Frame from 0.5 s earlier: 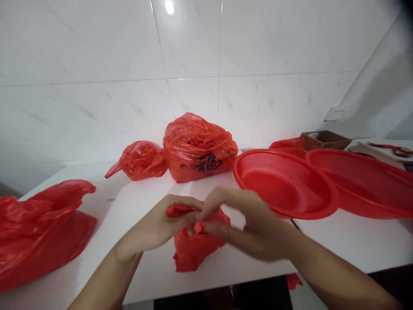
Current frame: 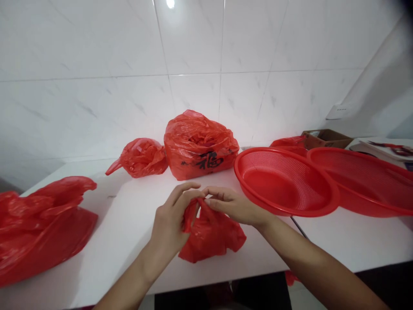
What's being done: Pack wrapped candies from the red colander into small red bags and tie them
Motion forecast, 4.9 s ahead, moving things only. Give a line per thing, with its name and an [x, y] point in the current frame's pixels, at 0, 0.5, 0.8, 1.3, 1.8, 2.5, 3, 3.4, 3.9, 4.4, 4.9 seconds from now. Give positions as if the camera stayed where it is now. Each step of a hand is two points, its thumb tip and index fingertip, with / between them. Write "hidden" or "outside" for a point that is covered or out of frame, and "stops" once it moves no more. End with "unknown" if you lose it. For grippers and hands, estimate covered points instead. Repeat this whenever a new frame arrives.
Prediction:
small red plastic bag of candies: [210, 234] [203, 232] [200, 229] [203, 222] [205, 220] [200, 219] [200, 219] [202, 224] [137, 203] [133, 197] [133, 197]
left hand: [193, 206]/[204, 198] [172, 220]/[176, 227] [168, 226]/[172, 228] [184, 204]/[184, 211] [188, 206]/[185, 208] [163, 219]/[165, 220] [164, 213]/[164, 213] [196, 212]/[198, 213] [134, 192]/[136, 190] [189, 205]/[193, 203] [192, 206]/[197, 205]
right hand: [206, 202]/[198, 205] [234, 202]/[233, 209] [226, 207]/[223, 209] [216, 195]/[216, 200] [217, 196]/[219, 200] [230, 194]/[227, 193] [228, 193]/[226, 196] [225, 196]/[225, 193] [224, 196]/[224, 198] [206, 139]/[201, 139] [202, 125]/[204, 127]

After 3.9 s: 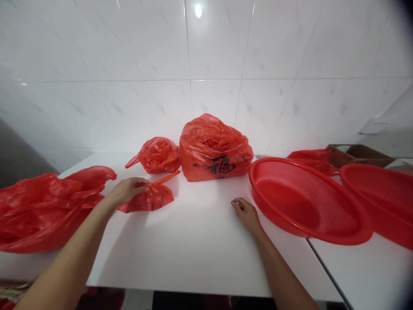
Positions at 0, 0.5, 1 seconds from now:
left hand: [148, 187]/[150, 185] [197, 207]/[201, 205] [200, 209]/[204, 209]
right hand: [233, 203]/[233, 206] [221, 143]/[216, 143] [218, 129]/[219, 131]

